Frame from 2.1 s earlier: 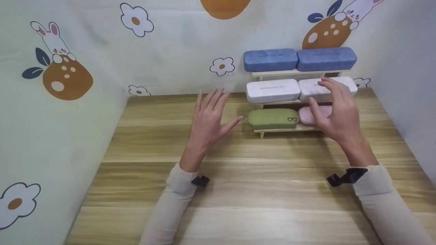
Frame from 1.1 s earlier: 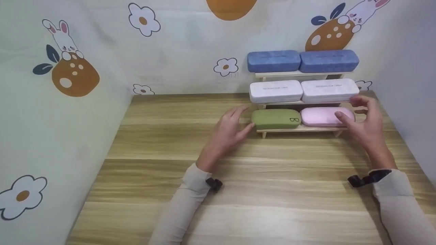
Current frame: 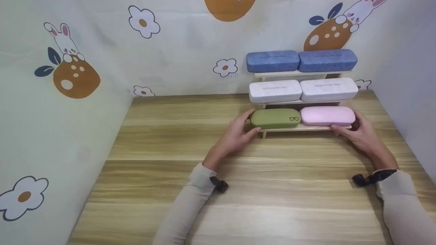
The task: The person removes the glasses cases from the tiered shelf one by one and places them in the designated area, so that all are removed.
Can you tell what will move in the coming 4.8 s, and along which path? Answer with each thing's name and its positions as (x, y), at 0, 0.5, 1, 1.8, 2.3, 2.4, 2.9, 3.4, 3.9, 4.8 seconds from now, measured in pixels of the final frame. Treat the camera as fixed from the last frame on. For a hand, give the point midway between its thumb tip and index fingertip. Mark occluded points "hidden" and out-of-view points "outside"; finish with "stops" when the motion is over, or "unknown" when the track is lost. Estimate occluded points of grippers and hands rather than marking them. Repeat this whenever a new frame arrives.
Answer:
green glasses case: (275, 118) (276, 118) (272, 119) (266, 118) (260, 113) (256, 109) (232, 94) (222, 94) (222, 103) (225, 101)
left hand: (255, 120) (255, 120) (252, 121) (250, 121) (241, 115) (236, 111) (214, 97) (206, 98) (207, 104) (207, 102)

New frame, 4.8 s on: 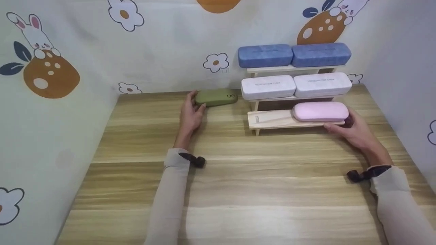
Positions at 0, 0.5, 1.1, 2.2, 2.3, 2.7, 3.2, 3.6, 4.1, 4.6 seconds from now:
left hand: (198, 99) (197, 100) (208, 91) (279, 124) (281, 124) (289, 118) (297, 115) (300, 114) stops

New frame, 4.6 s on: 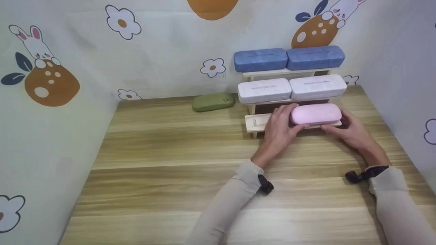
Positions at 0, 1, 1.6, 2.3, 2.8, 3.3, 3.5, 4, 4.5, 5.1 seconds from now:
pink glasses case: (316, 114) (302, 112) (275, 101) (230, 89) (204, 82) (190, 87) (186, 89) (179, 95) (170, 100) (170, 106)
left hand: (300, 118) (283, 114) (255, 104) (212, 95) (187, 90) (174, 92) (171, 94) (165, 100) (156, 104) (155, 109)

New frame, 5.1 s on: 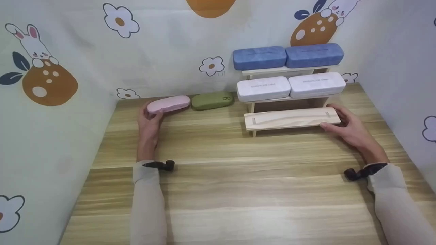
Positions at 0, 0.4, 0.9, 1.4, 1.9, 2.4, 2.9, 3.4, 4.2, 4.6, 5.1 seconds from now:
left hand: (154, 108) (152, 108) (154, 108) (155, 105) (181, 92) (212, 93) (227, 97) (238, 97) (242, 92) (242, 94) (239, 97)

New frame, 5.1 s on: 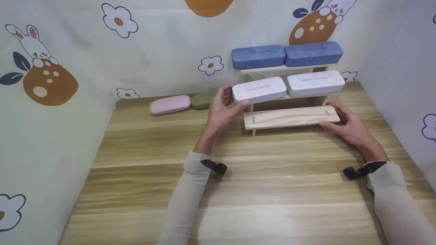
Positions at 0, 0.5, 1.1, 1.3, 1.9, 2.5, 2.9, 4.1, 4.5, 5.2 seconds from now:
white glasses case: (260, 91) (256, 93) (249, 91) (246, 90) (235, 89) (222, 94) (218, 94) (215, 109) stops
left hand: (238, 96) (236, 99) (229, 97) (227, 95) (214, 95) (202, 99) (197, 100) (198, 111) (196, 115) (196, 114)

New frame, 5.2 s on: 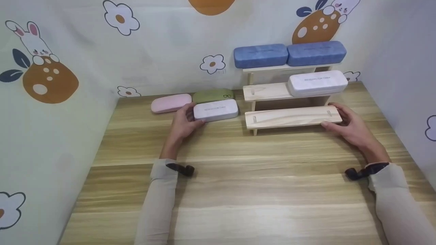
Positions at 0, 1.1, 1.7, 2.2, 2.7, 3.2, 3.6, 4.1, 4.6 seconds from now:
left hand: (197, 114) (198, 101) (210, 98) (221, 99) (229, 98) (244, 93) (257, 90) (277, 89) (289, 89)

